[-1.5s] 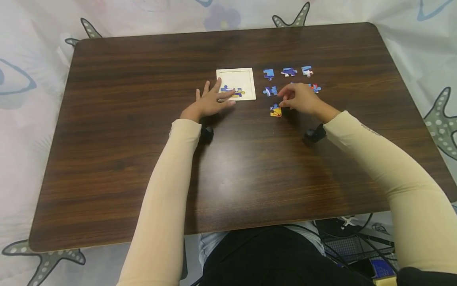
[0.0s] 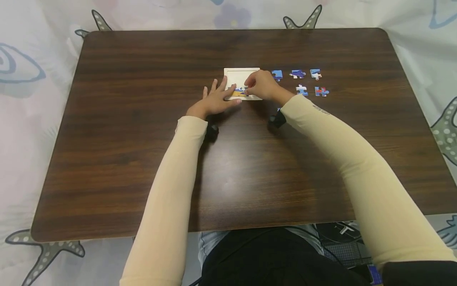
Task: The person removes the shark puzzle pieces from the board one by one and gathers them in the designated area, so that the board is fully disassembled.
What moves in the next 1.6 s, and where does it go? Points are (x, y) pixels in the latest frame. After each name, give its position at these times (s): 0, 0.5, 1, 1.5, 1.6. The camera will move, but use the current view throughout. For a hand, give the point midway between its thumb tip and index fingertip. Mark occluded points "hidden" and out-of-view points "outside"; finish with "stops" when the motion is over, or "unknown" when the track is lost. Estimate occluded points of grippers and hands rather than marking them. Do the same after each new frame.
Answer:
right hand: (239, 89) (238, 92) (238, 89) (243, 83) (247, 83)

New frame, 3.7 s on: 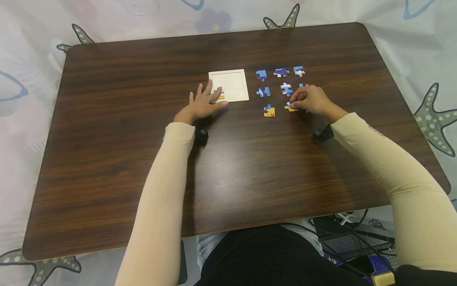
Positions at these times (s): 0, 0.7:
right hand: (285, 104) (272, 84)

